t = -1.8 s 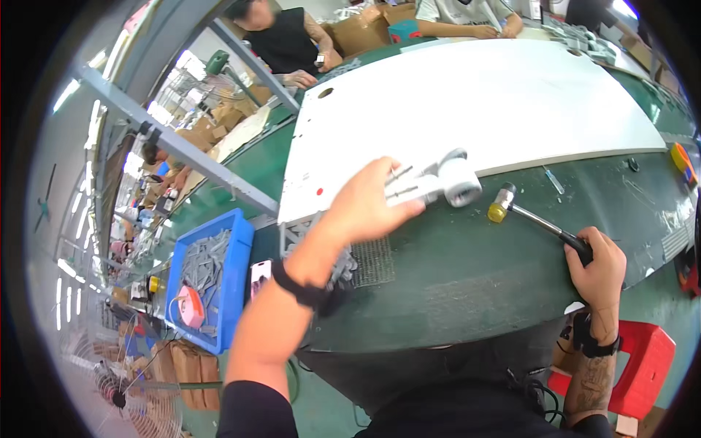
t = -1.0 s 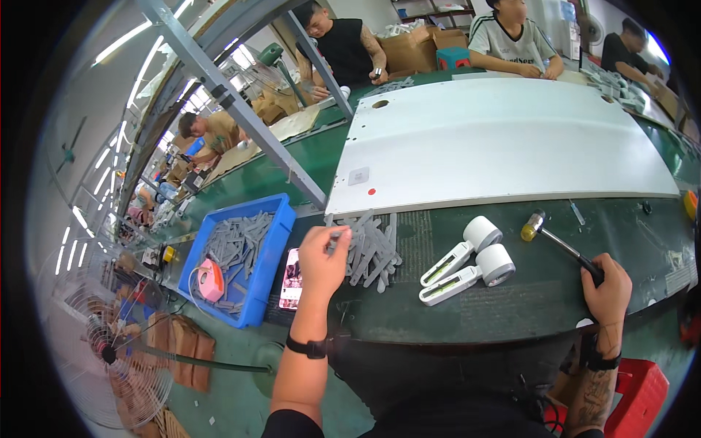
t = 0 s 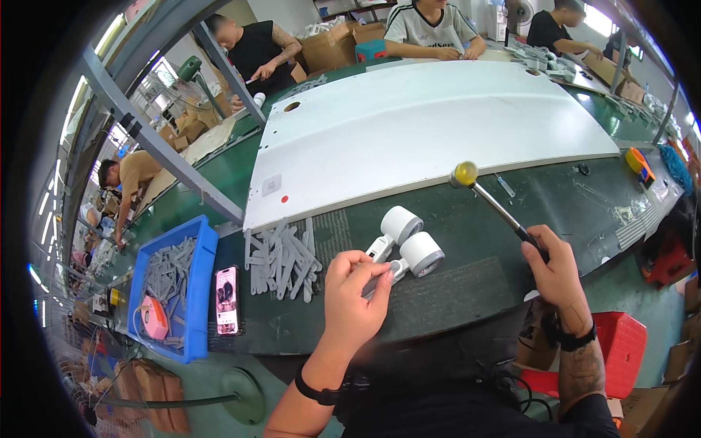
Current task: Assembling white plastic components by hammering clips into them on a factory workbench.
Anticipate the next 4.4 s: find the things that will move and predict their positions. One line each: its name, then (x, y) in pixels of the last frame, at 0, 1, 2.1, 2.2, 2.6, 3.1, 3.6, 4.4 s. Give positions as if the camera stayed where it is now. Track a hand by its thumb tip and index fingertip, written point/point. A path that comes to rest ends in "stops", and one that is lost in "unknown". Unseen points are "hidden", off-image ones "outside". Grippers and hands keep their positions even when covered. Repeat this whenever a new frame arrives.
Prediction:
yellow-faced mallet: (501, 211) (444, 264) (422, 284) (425, 276) (417, 269) (481, 238) (514, 219) (501, 227)
gray plastic strip: hidden hidden hidden hidden hidden hidden (298, 271) (361, 252)
left hand: (390, 274)/(385, 269) (393, 277)/(382, 280) (374, 302)/(358, 293) (375, 302)/(357, 293) (379, 300)/(360, 292) (356, 294)/(341, 283) (305, 275)/(295, 269) (366, 251)/(365, 238)
right hand: (524, 248)/(527, 238) (497, 295)/(476, 261) (490, 313)/(460, 279) (490, 310)/(461, 275) (480, 308)/(451, 270) (509, 279)/(497, 252) (531, 262)/(522, 243) (521, 272)/(513, 250)

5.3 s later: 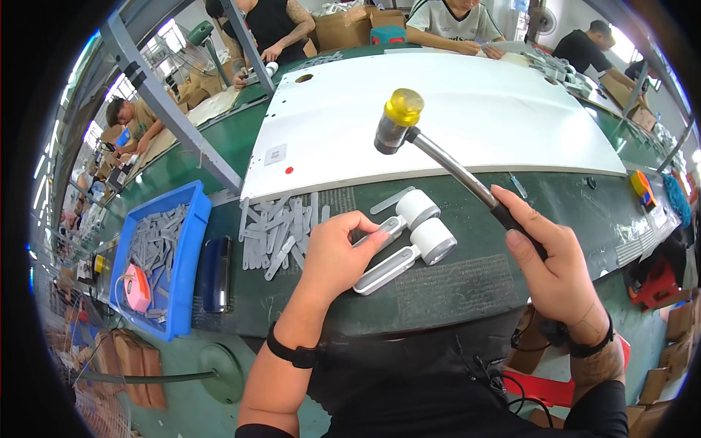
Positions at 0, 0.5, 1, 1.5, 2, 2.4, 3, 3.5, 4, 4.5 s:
yellow-faced mallet: (464, 177) (448, 234) (426, 238) (433, 245) (426, 236) (413, 263) (544, 195) (560, 201) (570, 213) (565, 211)
pair of white handheld fan bodies: (403, 239) (409, 238) (409, 238) (407, 238) (406, 237) (409, 235) (407, 231) (450, 117) (473, 68) (473, 68)
pair of white handheld fan bodies: hidden hidden hidden hidden hidden hidden (318, 92) (318, 92) (330, 83) (346, 105)
gray plastic strip: (384, 270) (384, 270) (384, 270) (384, 270) (384, 270) (384, 270) (385, 254) hidden hidden hidden
gray plastic strip: (376, 234) (382, 236) (380, 239) (376, 242) (378, 240) (390, 231) (377, 236) hidden hidden hidden
left hand: (385, 238)/(377, 235) (389, 236)/(377, 236) (371, 260)/(357, 251) (371, 262)/(356, 253) (372, 264)/(357, 252) (373, 263)/(358, 250) (385, 269)/(366, 238) (437, 135)/(403, 116) (337, 93)/(316, 75) (349, 94)/(330, 98)
right hand: (507, 242)/(491, 199) (495, 255)/(480, 216) (487, 274)/(466, 234) (486, 282)/(463, 245) (470, 285)/(449, 246) (465, 293)/(444, 258) (554, 241)/(554, 214) (561, 246)/(563, 220) (570, 257)/(573, 234) (567, 255)/(569, 234)

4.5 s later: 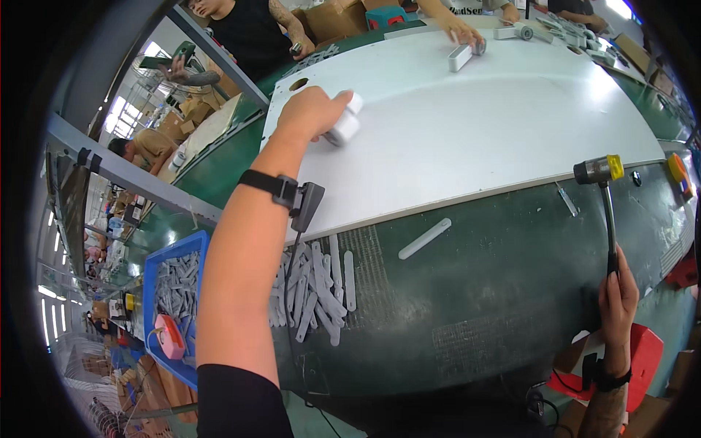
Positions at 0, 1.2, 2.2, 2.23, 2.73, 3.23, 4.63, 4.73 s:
yellow-faced mallet: (610, 219) (601, 190) (603, 198) (602, 195) (607, 198) (599, 257) (514, 322) (533, 309)
pair of white handheld fan bodies: (342, 118) (456, 307) (458, 295) stops
gray plastic strip: (425, 239) (425, 239) (425, 241) (427, 234) (431, 269) (445, 336) (436, 335) (433, 334)
left hand: (344, 100)/(324, 107) (452, 323)/(422, 273) (418, 250)/(408, 234) (428, 238)/(419, 226) (438, 264)/(440, 244) (445, 321)/(442, 315) (446, 333)/(433, 326) (433, 339)/(415, 328)
right hand: (612, 273)/(614, 244) (606, 243)/(609, 214) (604, 250)/(608, 221) (604, 249)/(608, 221) (606, 256)/(610, 227) (602, 316)/(606, 279) (560, 364)/(552, 327) (568, 364)/(564, 321)

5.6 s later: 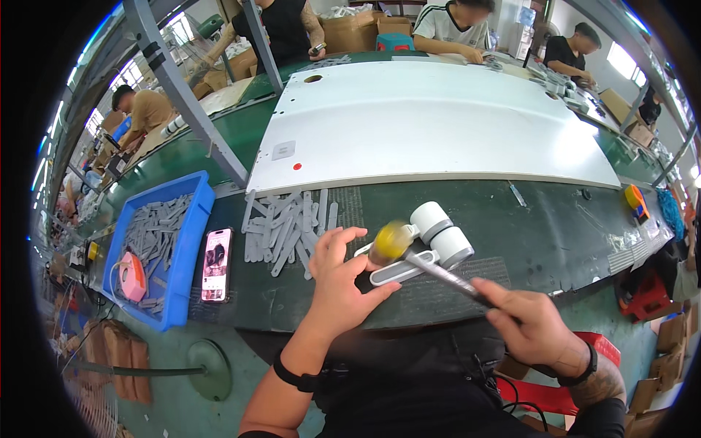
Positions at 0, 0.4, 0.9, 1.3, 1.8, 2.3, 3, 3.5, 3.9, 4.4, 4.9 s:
yellow-faced mallet: (440, 274) (429, 286) (515, 252) (506, 259) (502, 253) (471, 225) (470, 218) (481, 201) (461, 230) (449, 219) (410, 262)
gray plastic strip: hidden hidden (284, 206) (315, 204) (385, 239) (388, 240) (394, 240) (395, 239) (384, 244) (385, 244) (391, 240)
left hand: (391, 291)/(376, 272) (392, 289)/(375, 269) (292, 209)/(284, 207) (318, 207)/(311, 203) (391, 238)/(387, 227) (400, 240)/(397, 229) (405, 240)/(395, 238) (407, 241)/(396, 240) (378, 261)/(368, 249) (380, 260)/(366, 251) (381, 263)/(360, 227)
right hand: (491, 316)/(474, 279) (482, 318)/(462, 286) (528, 300)/(527, 271) (524, 305)/(521, 275) (522, 305)/(519, 272) (507, 279)/(501, 238) (512, 267)/(502, 227) (515, 257)/(510, 216) (501, 274)/(489, 233) (496, 276)/(484, 231) (470, 289)/(451, 250)

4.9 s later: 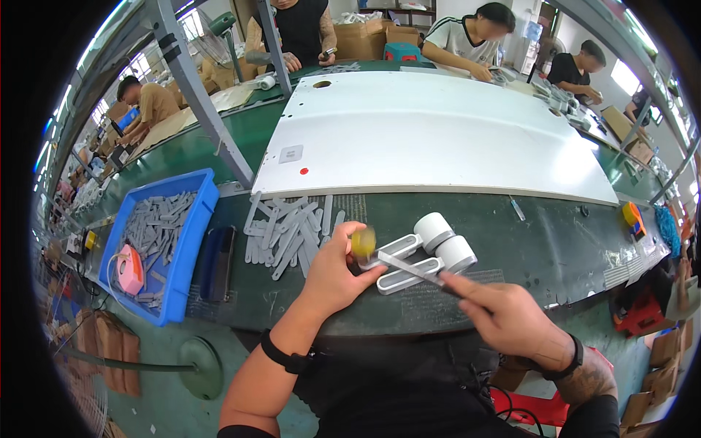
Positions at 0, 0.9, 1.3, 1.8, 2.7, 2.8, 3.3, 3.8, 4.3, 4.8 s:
yellow-faced mallet: (414, 272) (535, 209) (561, 205) (546, 219) (484, 272) (483, 270) (484, 263) (485, 268) (486, 269) (484, 275)
pair of white handheld fan bodies: (425, 252) (437, 251) (454, 158) (486, 87) hidden hidden hidden hidden hidden hidden
left hand: (383, 271)/(364, 235) (406, 288)/(390, 256) (444, 182)/(420, 176) (413, 220)/(402, 214) (354, 252)/(345, 259) (355, 252)/(345, 260) (355, 254)/(345, 262) (356, 253)/(348, 260) (356, 252)/(348, 259) (414, 351)/(410, 343)
right hand: (471, 300)/(454, 262) (540, 255)/(539, 232) (550, 253)/(553, 234) (537, 252)/(540, 234) (515, 267)/(525, 246) (518, 262)/(528, 246) (523, 255)/(528, 251) (521, 257)/(526, 255) (526, 254)/(528, 249) (526, 248)/(528, 244)

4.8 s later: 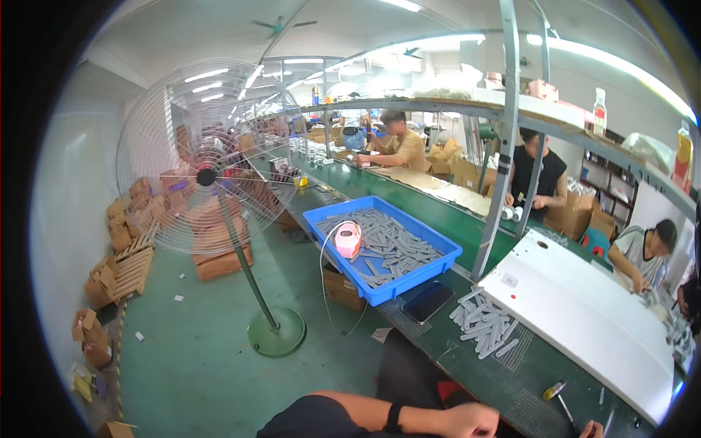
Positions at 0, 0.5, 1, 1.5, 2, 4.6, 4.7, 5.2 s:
left hand: outside/(487, 435) outside/(458, 433) outside (472, 429)/(469, 426) (465, 434)/(458, 429) outside outside outside
right hand: (591, 422)/(593, 424) (589, 415)/(591, 416) (593, 420)/(600, 417) outside outside unknown

